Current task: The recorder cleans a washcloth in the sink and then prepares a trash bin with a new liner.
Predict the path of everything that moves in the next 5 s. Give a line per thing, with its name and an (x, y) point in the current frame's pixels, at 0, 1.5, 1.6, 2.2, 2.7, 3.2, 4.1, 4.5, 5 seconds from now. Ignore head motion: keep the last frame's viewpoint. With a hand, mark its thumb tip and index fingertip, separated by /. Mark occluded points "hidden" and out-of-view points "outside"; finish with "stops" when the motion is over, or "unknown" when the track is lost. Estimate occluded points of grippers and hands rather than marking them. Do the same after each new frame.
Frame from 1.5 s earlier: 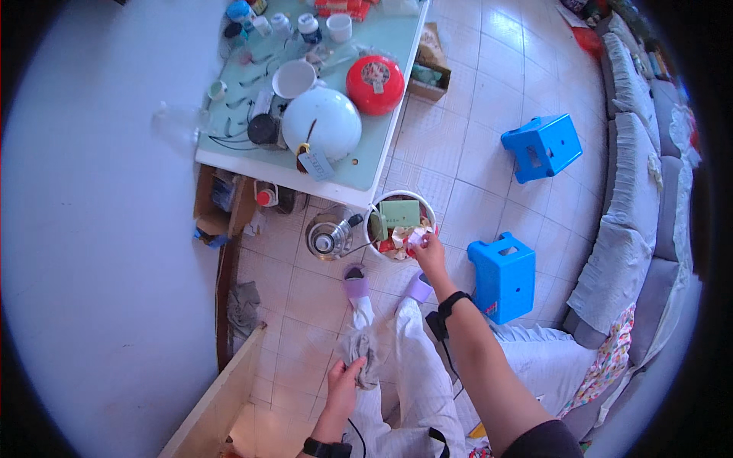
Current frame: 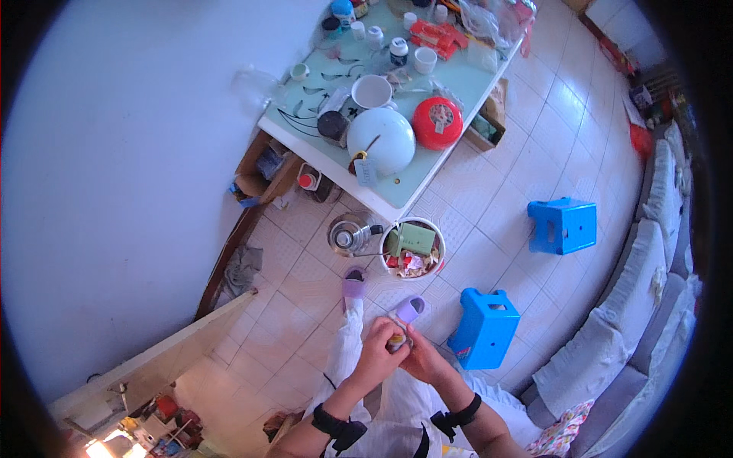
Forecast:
grey washcloth: (396, 341) (390, 140) stops
steel kettle: (349, 235) (349, 235) (349, 235) (333, 235) (294, 236) stops
white bin rim ring: (412, 248) (412, 248) (412, 248) (412, 248) (410, 251) (400, 255) (464, 205) hidden hidden
left hand: (406, 342)/(399, 332) (406, 245)/(396, 242) (406, 244)/(397, 242) (328, 246)/(330, 253) (291, 245)/(293, 251) (366, 291)/(361, 286) (412, 287)/(408, 277) (363, 250)/(370, 250) (390, 225)/(390, 228)
right hand: (409, 327)/(393, 321) (442, 199)/(439, 173) (448, 211)/(445, 187) (468, 253)/(473, 242) (451, 237)/(457, 235) (445, 251)/(452, 248) (483, 216)/(483, 220) (441, 244)/(425, 251) (442, 282)/(440, 285)

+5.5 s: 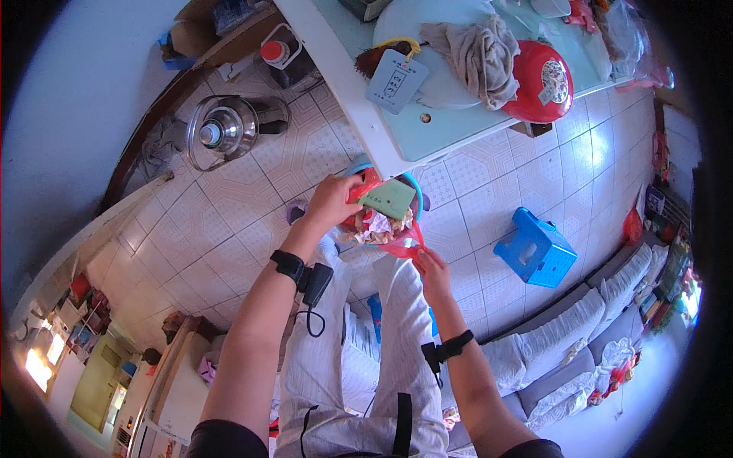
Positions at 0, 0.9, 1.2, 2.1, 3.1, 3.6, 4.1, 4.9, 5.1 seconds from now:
red bag of trash: (384, 214) (390, 241) (384, 241) (433, 442) hidden hidden hidden outside outside
left hand: (358, 194)/(354, 186) (341, 243)/(343, 246) (345, 245)/(348, 250) (350, 425)/(346, 425) unknown
right hand: (422, 251)/(417, 251) (445, 255)/(440, 264) (420, 250)/(416, 265) (491, 371)/(482, 354) outside outside outside outside unknown

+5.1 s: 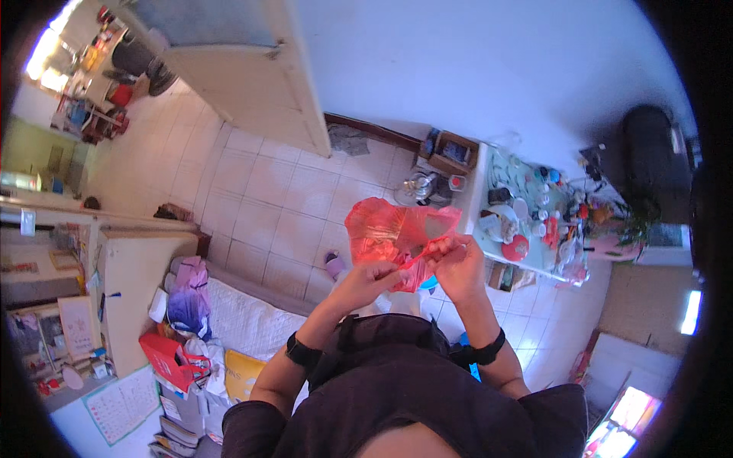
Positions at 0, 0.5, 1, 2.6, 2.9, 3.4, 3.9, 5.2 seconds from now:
red bag of trash: (396, 238) (250, 216) (195, 169) (95, 124) (85, 121) (66, 155) (55, 186) (88, 248)
left hand: (404, 275)/(405, 278) (228, 207)/(234, 215) (198, 189)/(205, 183) (108, 123)/(108, 127) (94, 132)/(94, 136) (76, 158)/(77, 161) (64, 189)/(65, 189) (88, 188)/(90, 186)
right hand: (457, 238)/(456, 247) (299, 235)/(312, 232) (224, 165)/(222, 177) (108, 116)/(109, 120) (97, 116)/(102, 113) (79, 139)/(82, 135) (66, 173)/(69, 170) (92, 243)/(94, 243)

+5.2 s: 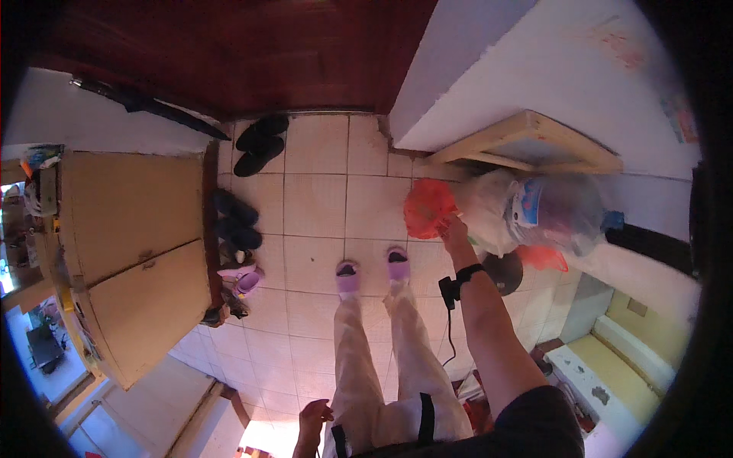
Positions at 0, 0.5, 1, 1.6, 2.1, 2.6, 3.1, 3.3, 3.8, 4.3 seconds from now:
red bag of trash: (431, 208) (416, 199) (406, 194) (430, 219) (433, 232) (423, 194) (420, 196) (420, 196) (420, 196) hidden
left hand: (321, 405)/(327, 403) (371, 396)/(375, 393) (370, 396)/(375, 391) (361, 388)/(367, 383) (349, 380)/(355, 379) (354, 378)/(362, 377) (375, 381)/(380, 374) (363, 392)/(366, 381) (309, 441)/(310, 434) (244, 453)/(246, 449)
right hand: (442, 214)/(441, 214) (427, 206)/(426, 207) (399, 211)/(400, 206) (433, 222)/(437, 222) (445, 234)/(454, 229) (439, 189)/(445, 185) (423, 253)/(426, 240) (429, 292)/(435, 288) (410, 323)/(422, 311) (261, 387)/(268, 379)

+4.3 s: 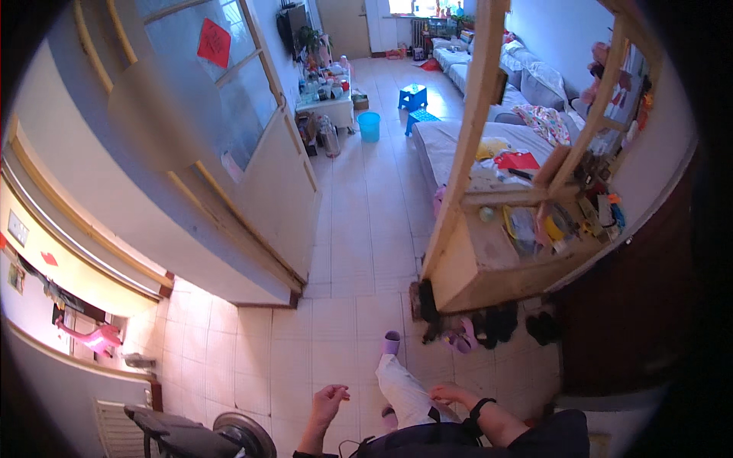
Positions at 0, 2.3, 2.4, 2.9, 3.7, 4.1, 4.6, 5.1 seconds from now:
clear plastic bag with green print: hidden hidden hidden hidden hidden (358, 81) (365, 88) (371, 96)
left hand: (343, 390)/(345, 389) (356, 123)/(356, 126) (359, 109)/(360, 112) (372, 81)/(370, 89) (383, 72)/(386, 75) (394, 58)/(400, 60) (393, 83)/(395, 85) (400, 86)/(402, 87)
right hand: (428, 395)/(429, 397) (436, 120)/(438, 124) (436, 112)/(437, 115) (411, 75)/(414, 82) (398, 62)/(403, 64) (393, 69)/(395, 71) (376, 106)/(375, 107) (373, 92)/(374, 94)

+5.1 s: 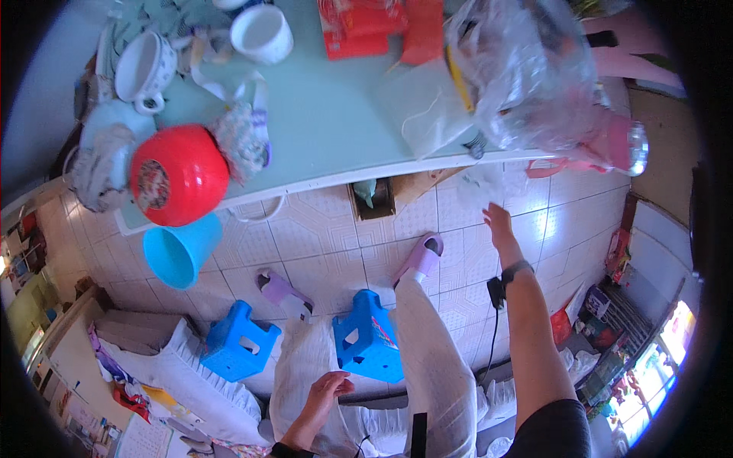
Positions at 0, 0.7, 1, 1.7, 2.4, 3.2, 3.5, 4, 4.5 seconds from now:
clear plastic bag with green print: (483, 189) outside outside outside outside hidden hidden (121, 444) hidden
left hand: (338, 377)/(348, 376) outside outside outside outside unknown
right hand: (489, 204)/(486, 202) outside outside outside unknown

